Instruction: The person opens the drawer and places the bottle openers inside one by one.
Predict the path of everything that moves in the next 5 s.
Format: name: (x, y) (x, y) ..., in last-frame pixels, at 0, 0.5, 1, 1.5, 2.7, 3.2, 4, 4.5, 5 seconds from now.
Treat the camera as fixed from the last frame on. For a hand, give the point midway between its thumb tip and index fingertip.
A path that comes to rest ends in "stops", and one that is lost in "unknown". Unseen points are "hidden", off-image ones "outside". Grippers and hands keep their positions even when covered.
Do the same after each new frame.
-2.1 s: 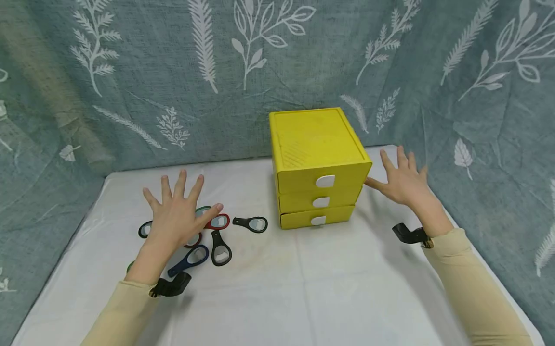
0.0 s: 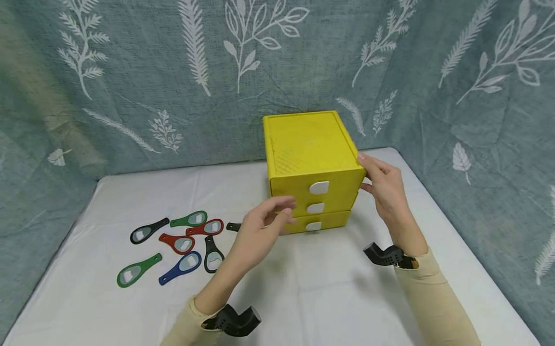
yellow top drawer with white handle: (317, 185) (317, 185) (319, 183) (320, 186) (321, 189) (324, 197) (327, 205) stops
left hand: (282, 204) (297, 191) (302, 189) (305, 194) (307, 200) (313, 216) (314, 230) (314, 237) (313, 239)

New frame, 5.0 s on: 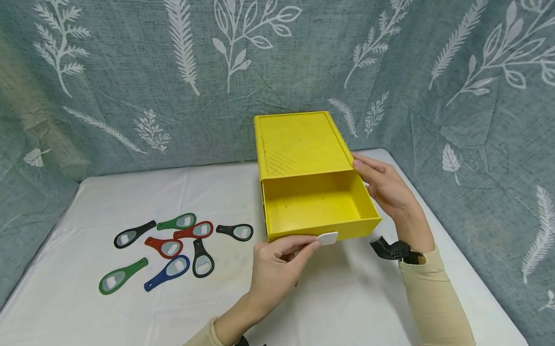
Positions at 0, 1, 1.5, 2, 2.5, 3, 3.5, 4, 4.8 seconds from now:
left hand: (305, 243) (231, 252) (201, 230) (210, 224) (210, 225) (213, 227) (214, 232) stops

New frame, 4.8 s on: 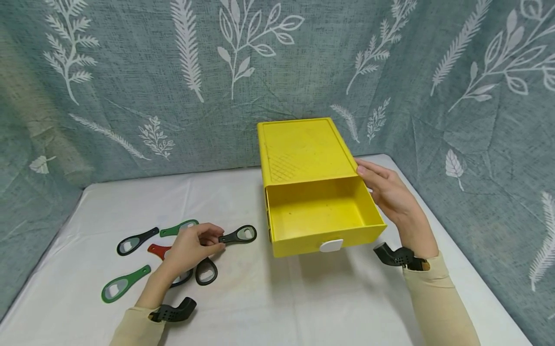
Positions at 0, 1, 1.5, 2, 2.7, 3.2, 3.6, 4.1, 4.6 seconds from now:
black bottle opener: (239, 235) (230, 231) (223, 224) (210, 199) (291, 191) (305, 194) (305, 220) stops
left hand: (216, 238) (208, 227) (200, 219) (178, 203) (253, 193) (273, 195) (271, 190) (214, 212) (185, 236)

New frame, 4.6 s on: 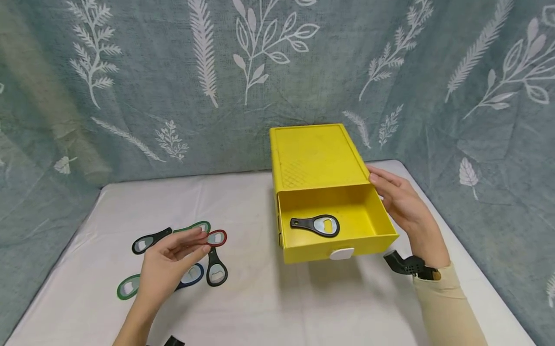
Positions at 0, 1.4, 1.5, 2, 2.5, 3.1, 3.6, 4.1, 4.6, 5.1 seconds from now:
left hand: (199, 237) (195, 248) (196, 249) (201, 252) (204, 256) (202, 258) (206, 256) (207, 259) (207, 262) (207, 264)

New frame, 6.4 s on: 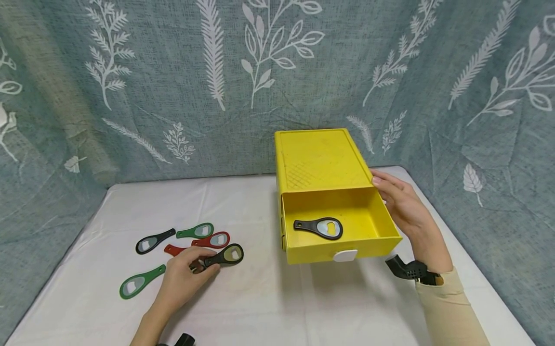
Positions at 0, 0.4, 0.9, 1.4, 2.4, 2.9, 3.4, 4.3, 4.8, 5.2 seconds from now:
black bottle opener: (225, 257) (224, 255) (220, 248) (218, 224) (300, 205) (317, 202) (311, 239) stops
left hand: (209, 258) (209, 257) (206, 251) (196, 232) (274, 210) (297, 204) (273, 194) (169, 241) (178, 267) (185, 274)

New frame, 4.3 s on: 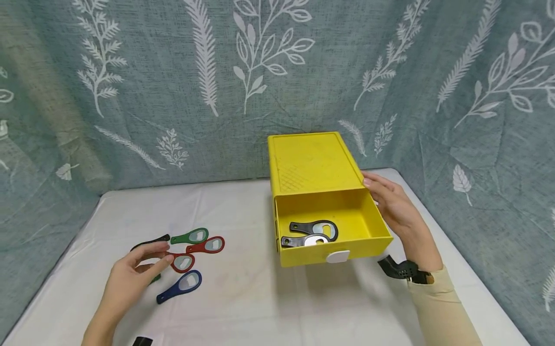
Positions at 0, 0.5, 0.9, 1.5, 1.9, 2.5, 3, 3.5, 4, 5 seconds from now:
blue bottle opener: (180, 285) (180, 285) (179, 283) (186, 280) (188, 279) (188, 280) (193, 278) (191, 271) (186, 266) (182, 236)
left hand: (164, 247) (172, 273) (180, 280) (180, 278) (179, 278) (182, 278) (184, 276) (181, 269) (177, 265) (168, 236)

